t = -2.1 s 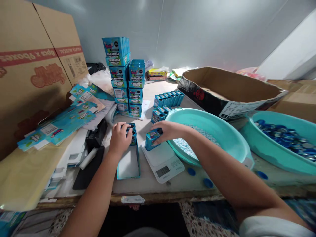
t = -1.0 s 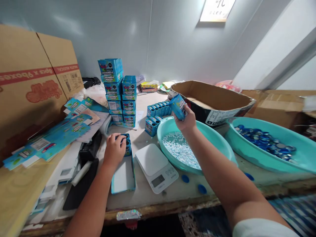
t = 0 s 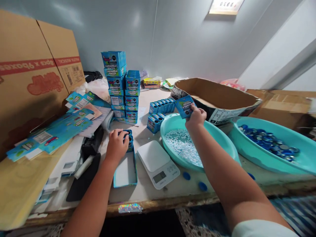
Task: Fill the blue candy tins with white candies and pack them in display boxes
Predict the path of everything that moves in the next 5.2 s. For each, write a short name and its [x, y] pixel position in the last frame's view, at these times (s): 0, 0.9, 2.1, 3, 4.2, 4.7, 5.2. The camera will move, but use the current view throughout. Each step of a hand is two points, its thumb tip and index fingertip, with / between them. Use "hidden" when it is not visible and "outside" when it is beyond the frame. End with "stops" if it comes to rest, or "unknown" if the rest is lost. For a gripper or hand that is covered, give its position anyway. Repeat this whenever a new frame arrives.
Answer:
blue candy tin: [185, 107] [152, 146] [154, 147] [146, 137] [150, 131] [153, 148] [154, 148]
left hand: [126, 135]/[128, 133] [126, 135]/[128, 133] [127, 135]/[128, 133] [150, 140]/[146, 133] [151, 138]/[144, 130] [156, 154]/[153, 136] [149, 138]/[143, 129]
right hand: [191, 103]/[199, 107] [149, 148]/[140, 137] [155, 123]/[155, 123] [155, 123]/[156, 124] [159, 118]/[156, 119] [157, 121]/[155, 122] [157, 122]/[156, 123]

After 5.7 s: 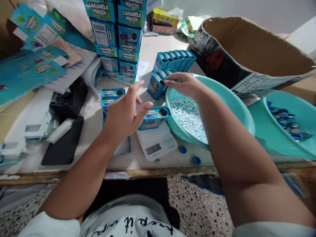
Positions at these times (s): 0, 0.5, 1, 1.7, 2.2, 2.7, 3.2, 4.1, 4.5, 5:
blue candy tin: [155, 117] [156, 115] [185, 104] [162, 95] [153, 108] [151, 112] [151, 112] [160, 92] [181, 107] [156, 113]
left hand: [152, 102]/[142, 83] [160, 119]/[154, 98] [173, 104]/[186, 94] [161, 103]/[160, 86] [154, 115]/[149, 108] [145, 91]/[140, 91] [145, 91]/[139, 91] [173, 108]/[189, 105] [168, 112]/[184, 99] [155, 120]/[144, 91]

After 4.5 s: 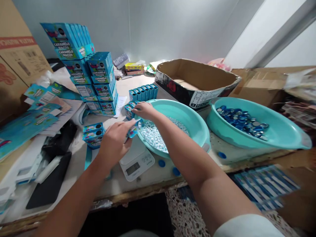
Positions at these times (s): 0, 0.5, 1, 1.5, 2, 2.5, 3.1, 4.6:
blue candy tin: [134, 128] [122, 135] [119, 136] [119, 136] [110, 135] [94, 144] [96, 143] [96, 146]
blue candy tin: [129, 111] [129, 111] [129, 111] [129, 111] [129, 111] [129, 111] [130, 114] [125, 139]
left hand: [130, 134]/[136, 122] [122, 141]/[113, 121] [96, 123]/[104, 123] [95, 123]/[101, 126] [109, 138]/[108, 123] [89, 144]/[90, 141] [90, 146]/[86, 146] [98, 132]/[98, 126]

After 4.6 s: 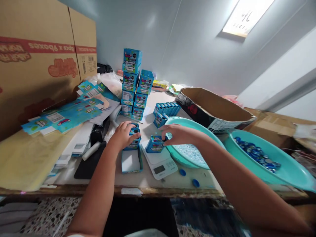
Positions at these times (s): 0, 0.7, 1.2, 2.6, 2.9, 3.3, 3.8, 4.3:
right hand: [166, 141]/[165, 140] [164, 128]/[167, 129] unknown

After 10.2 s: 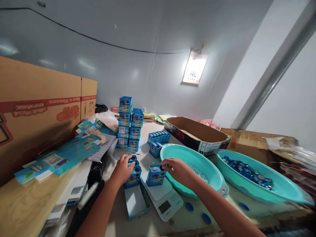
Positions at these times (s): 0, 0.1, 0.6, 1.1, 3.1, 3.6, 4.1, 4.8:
left hand: [132, 161]/[132, 157] [133, 161]/[132, 157] [132, 162]/[131, 157] [118, 151]/[119, 150] unknown
right hand: [164, 165]/[161, 170] [163, 166]/[161, 170] [171, 165]/[172, 167] [175, 176]/[170, 174] [184, 191]/[182, 191] [181, 189]/[179, 190] [180, 185]/[180, 189] [180, 183]/[176, 184]

